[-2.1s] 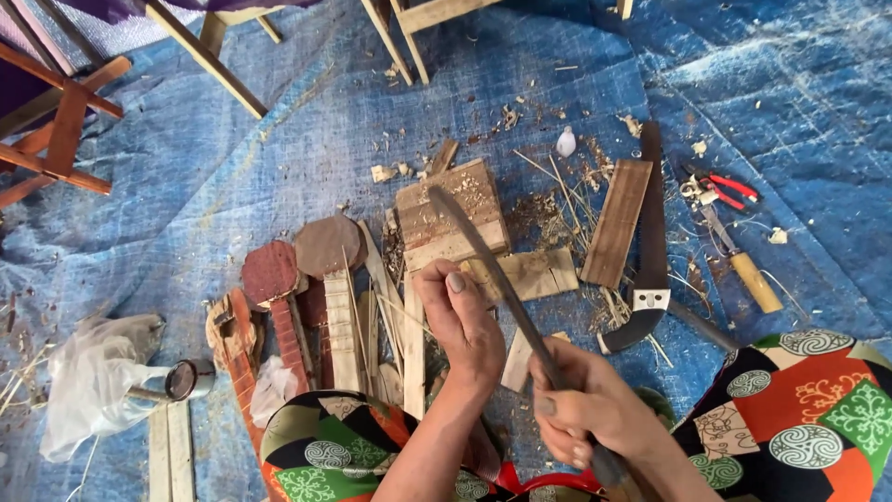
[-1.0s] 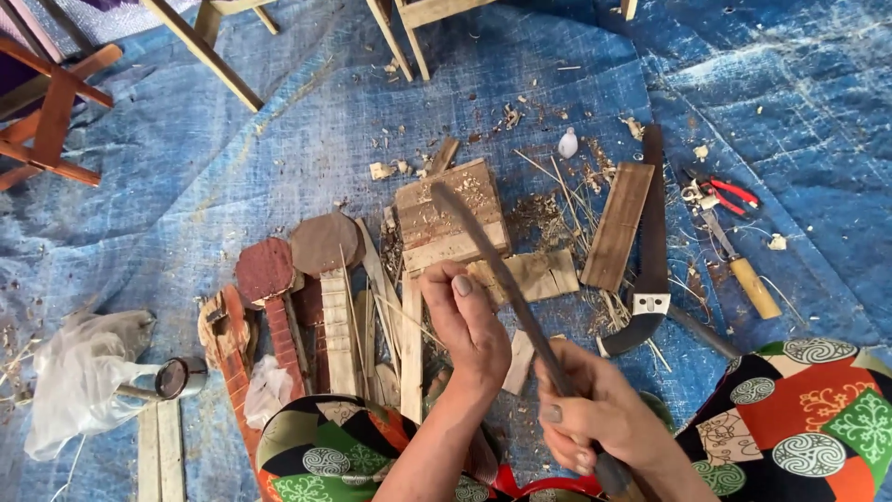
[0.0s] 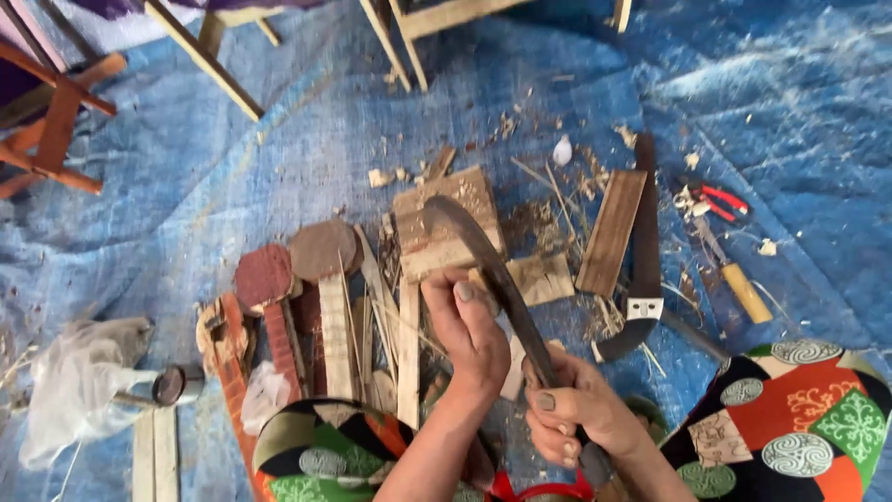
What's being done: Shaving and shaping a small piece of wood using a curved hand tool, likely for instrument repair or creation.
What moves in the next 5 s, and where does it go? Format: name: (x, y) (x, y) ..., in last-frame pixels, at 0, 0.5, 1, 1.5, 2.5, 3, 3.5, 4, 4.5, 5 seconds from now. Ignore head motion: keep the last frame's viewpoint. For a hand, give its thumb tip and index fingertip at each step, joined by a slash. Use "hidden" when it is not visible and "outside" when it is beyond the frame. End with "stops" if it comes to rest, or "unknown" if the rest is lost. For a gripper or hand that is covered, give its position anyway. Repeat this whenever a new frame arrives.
right hand: (538, 398)/(530, 381) (541, 409)/(547, 392) (535, 421)/(545, 397) (535, 421)/(543, 398) (545, 419)/(549, 398) (550, 404)/(541, 389) (544, 408)/(545, 391) (539, 412)/(543, 391) (552, 438)/(556, 407) (559, 438)/(558, 406)

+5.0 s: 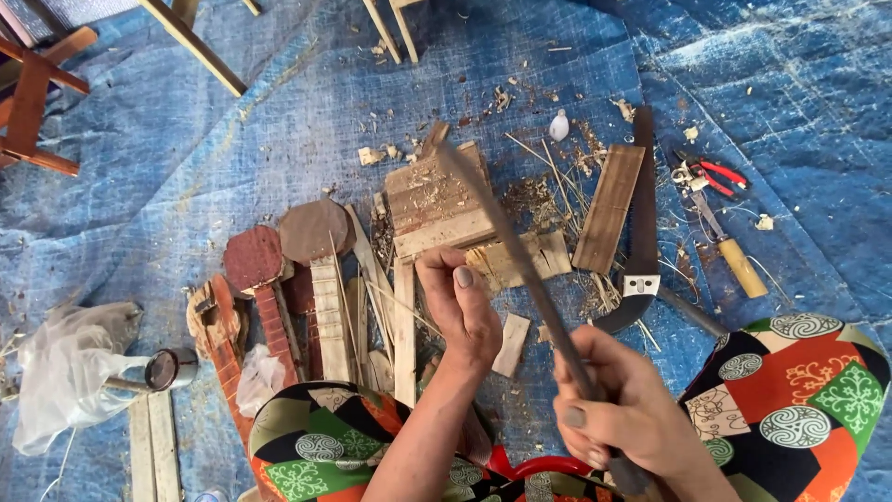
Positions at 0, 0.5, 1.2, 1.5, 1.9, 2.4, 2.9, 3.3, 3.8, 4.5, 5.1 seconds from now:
curved machete knife: (537, 287) (525, 298) (536, 285) (513, 302) (533, 282) (529, 290) (526, 296) (513, 294) (514, 299) (518, 292) (526, 293)
right hand: (567, 417)/(566, 384) (547, 397)/(545, 371) (561, 410)/(558, 379) (537, 395)/(539, 369) (561, 416)/(564, 383) (556, 408)/(554, 378) (542, 379)/(541, 368) (544, 392)/(540, 363) (532, 389)/(538, 373) (535, 381)/(541, 359) (544, 380)/(547, 362)

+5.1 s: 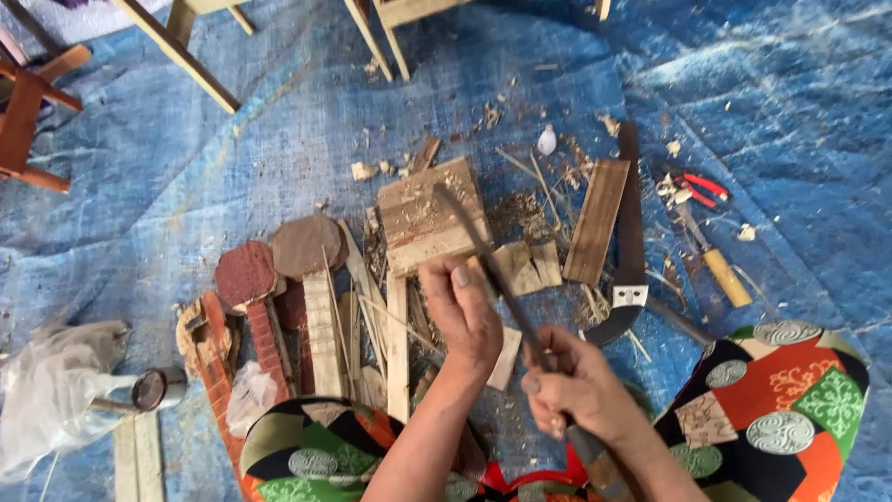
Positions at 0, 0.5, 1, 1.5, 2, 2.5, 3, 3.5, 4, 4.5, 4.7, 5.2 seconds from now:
curved machete knife: (510, 303) (536, 281) (520, 295) (521, 294) (510, 300) (502, 304) (519, 290) (516, 290) (512, 297) (518, 298) (519, 295) (532, 283)
small wood piece being carved: (474, 265) (469, 259) (471, 262) (477, 260) (469, 258) (464, 263) (462, 255) (468, 258) (469, 259) (475, 260) (476, 256) (493, 249)
left hand: (457, 271)/(466, 272) (458, 268)/(460, 266) (459, 267)/(463, 271) (465, 263)/(469, 267) (455, 263)/(461, 266) (450, 265)/(456, 268) (454, 262)/(455, 264) (457, 267)/(461, 268) (456, 263)/(460, 267) (461, 261)/(467, 265) (464, 259)/(467, 265) (481, 250)/(484, 254)
right hand: (529, 388)/(532, 370) (569, 416)/(560, 384) (543, 397)/(540, 372) (546, 372)/(532, 360) (531, 379)/(531, 363) (519, 385)/(526, 367) (551, 416)/(547, 386) (548, 413)/(544, 383) (531, 370)/(527, 360) (535, 374)/(535, 361) (535, 370)/(536, 362) (548, 357)/(546, 344)

